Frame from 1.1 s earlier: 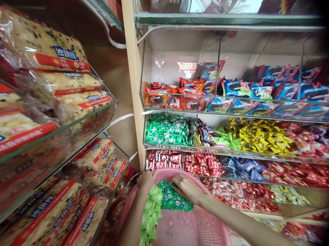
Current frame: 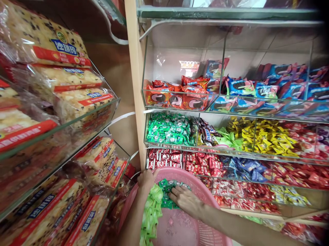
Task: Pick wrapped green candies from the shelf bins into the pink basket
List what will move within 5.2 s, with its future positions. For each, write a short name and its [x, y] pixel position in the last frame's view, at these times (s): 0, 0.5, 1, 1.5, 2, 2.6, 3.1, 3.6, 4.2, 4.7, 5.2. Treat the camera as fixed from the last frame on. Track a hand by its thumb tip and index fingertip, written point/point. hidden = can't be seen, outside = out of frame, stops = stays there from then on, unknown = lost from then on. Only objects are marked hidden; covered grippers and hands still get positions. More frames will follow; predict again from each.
pink plastic basket: [176, 217] [175, 218] [175, 218] [175, 218] [175, 219] [174, 219] [175, 218] [175, 218] [174, 214] [172, 206] [173, 207]
handful of dark green wrapped candies: hidden hidden hidden hidden hidden hidden [178, 200] [178, 202] [169, 153] [172, 136] [170, 135]
right hand: [176, 197]/[171, 198] [179, 208]/[172, 196] unknown

